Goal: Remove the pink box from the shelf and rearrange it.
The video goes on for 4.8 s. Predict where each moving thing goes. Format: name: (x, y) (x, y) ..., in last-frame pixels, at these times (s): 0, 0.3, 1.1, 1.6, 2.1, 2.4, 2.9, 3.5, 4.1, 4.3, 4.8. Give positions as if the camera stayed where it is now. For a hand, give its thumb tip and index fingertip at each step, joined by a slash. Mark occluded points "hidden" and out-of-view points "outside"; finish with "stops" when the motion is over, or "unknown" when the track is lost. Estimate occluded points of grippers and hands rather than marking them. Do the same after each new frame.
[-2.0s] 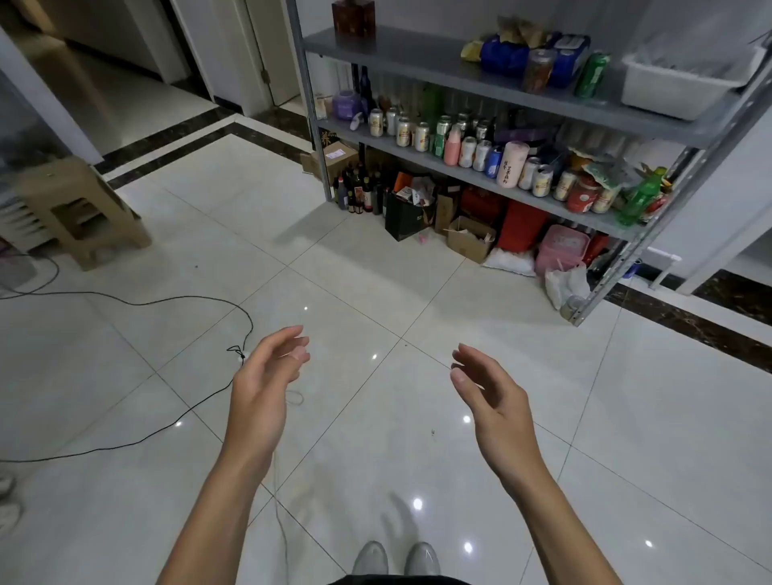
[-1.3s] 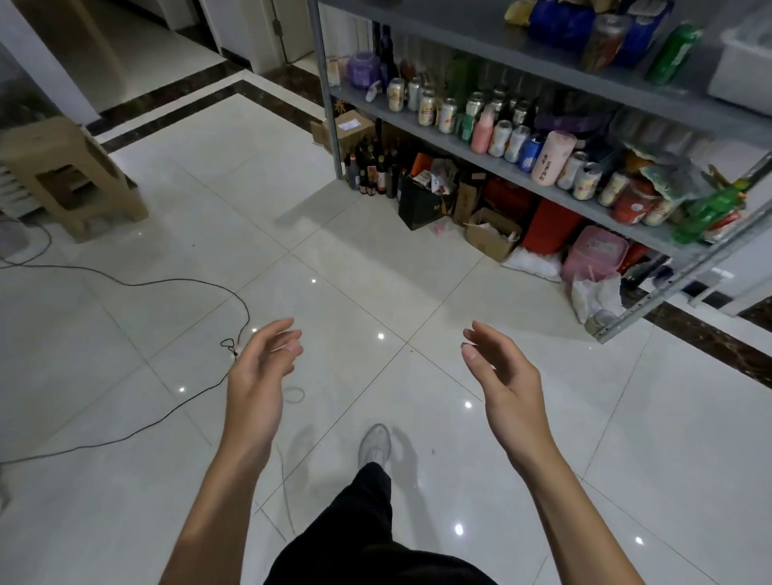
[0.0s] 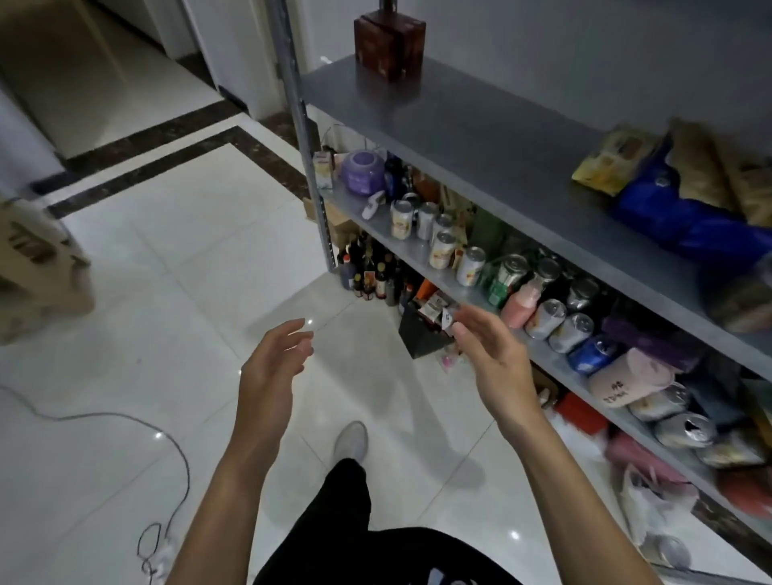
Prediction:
left hand: (307, 341)/(313, 320) (320, 218)/(328, 205) (370, 44)/(378, 28) outside outside outside outside outside outside outside outside
right hand: (454, 324)/(455, 304) (433, 246)/(439, 234) (436, 65)/(445, 50) outside outside outside outside outside outside outside outside

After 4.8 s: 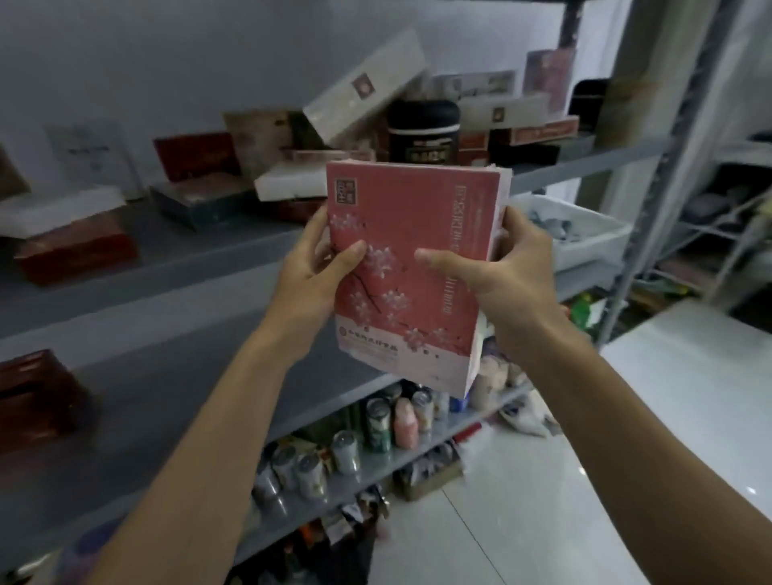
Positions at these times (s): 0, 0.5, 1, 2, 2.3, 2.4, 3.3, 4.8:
pink box with blossom print: (414, 273) (719, 517) outside outside (771, 287) (760, 274) (742, 203) (723, 116)
left hand: (364, 239)/(344, 190) (593, 437)/(595, 404) (615, 444)/(611, 418) (695, 296)/(690, 287) (699, 277)/(694, 268) (691, 274)/(684, 265) (731, 191)/(687, 173) (669, 103)/(633, 64)
right hand: (415, 254)/(450, 214) (702, 502)/(762, 498) outside outside (768, 291)/outside (759, 277)/outside (758, 190)/(755, 178) (752, 97)/(763, 63)

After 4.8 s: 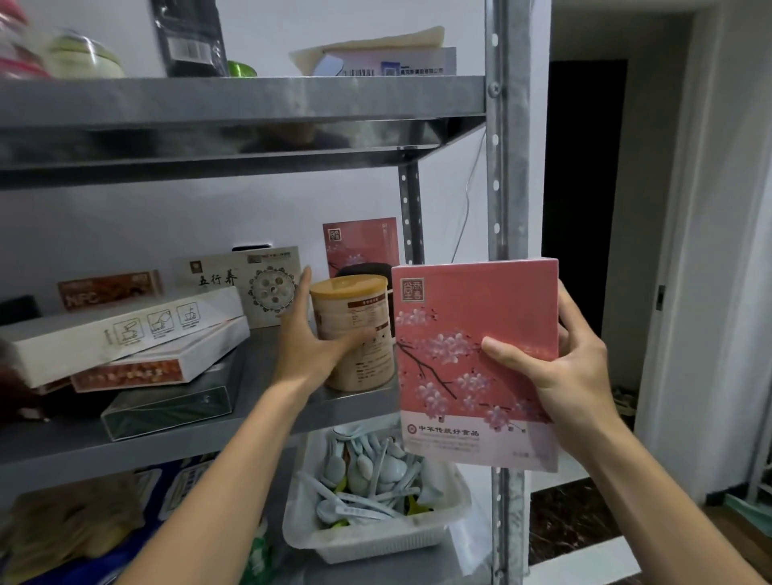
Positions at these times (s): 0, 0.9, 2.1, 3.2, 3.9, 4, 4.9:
pink box with blossom print: (478, 362) (435, 356) (425, 331) (385, 299) (391, 283) (388, 281) (363, 273)
beige can with yellow lid: (353, 333) (288, 332) (265, 329) stops
black jar with white stripes: (372, 277) (372, 277) (344, 305) (297, 288) stops
left hand: (375, 327)/(311, 262) (310, 301)/(263, 251) (375, 290)/(377, 274) (377, 295)/(344, 245) (379, 322)/(353, 274) (378, 320)/(349, 276) (343, 309)/(322, 278)
right hand: (485, 344)/(538, 269) (442, 336)/(492, 263) (434, 313)/(481, 244) (396, 282)/(428, 246) (409, 296)/(424, 266) (404, 294)/(421, 265) (374, 298)/(396, 269)

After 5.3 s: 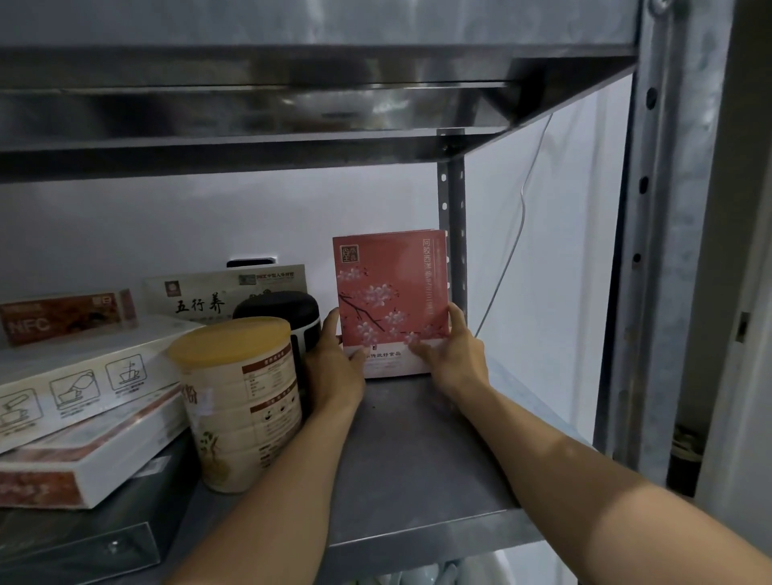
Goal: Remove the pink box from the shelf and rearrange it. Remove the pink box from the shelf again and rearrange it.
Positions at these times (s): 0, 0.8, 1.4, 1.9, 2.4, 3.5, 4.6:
pink box with blossom print: (392, 305) (393, 304) (393, 303) (394, 303) (460, 348) hidden hidden
left hand: (360, 347)/(336, 305) (360, 346)/(338, 305) (359, 349)/(336, 305) (373, 351)/(336, 320) (335, 518)/(286, 469) unknown
right hand: (406, 336)/(434, 305) (421, 350)/(437, 304) (423, 349)/(436, 312) (428, 330)/(451, 311) (464, 503)/(466, 420) unknown

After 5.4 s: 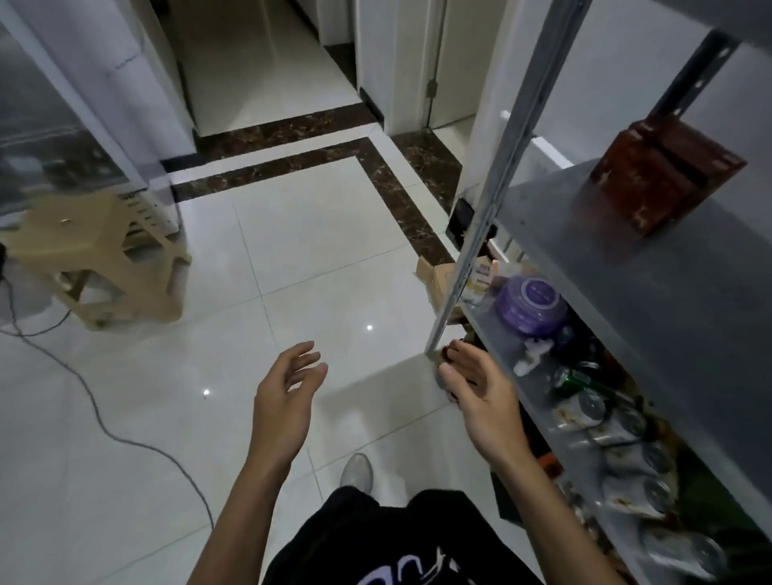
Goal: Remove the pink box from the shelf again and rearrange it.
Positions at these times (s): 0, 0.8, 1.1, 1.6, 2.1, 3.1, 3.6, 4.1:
left hand: (322, 365)/(319, 343) (382, 175)/(384, 162) (414, 146)/(422, 127) (498, 81)/(518, 54) outside outside outside outside
right hand: (442, 364)/(450, 340) (452, 209)/(462, 197) (464, 187)/(481, 175) (539, 107)/(582, 97) outside outside outside unknown

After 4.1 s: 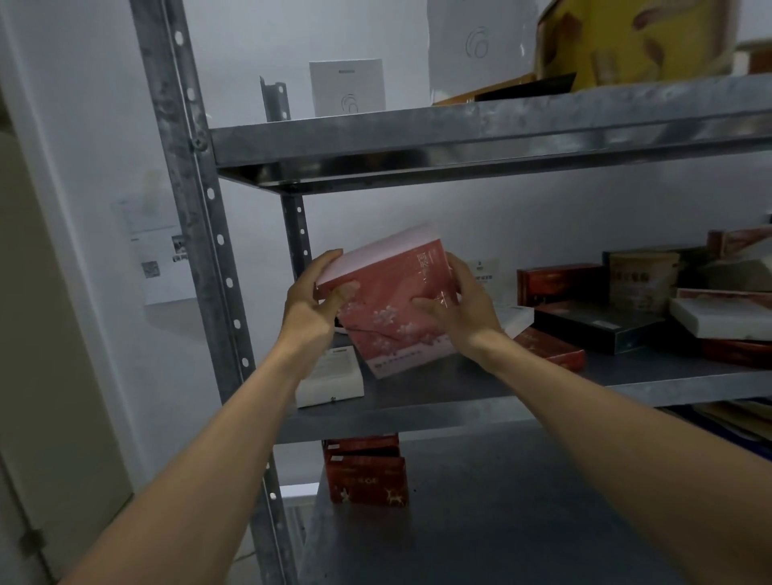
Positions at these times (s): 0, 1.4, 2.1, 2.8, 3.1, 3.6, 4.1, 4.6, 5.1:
pink box with blossom print: (392, 302) (437, 396) outside hidden hidden hidden outside outside outside
left hand: (352, 278)/(343, 251) (413, 344)/(405, 273) outside/(649, 547) outside outside outside outside outside outside
right hand: (408, 292)/(429, 252) (443, 394)/(442, 301) outside unknown

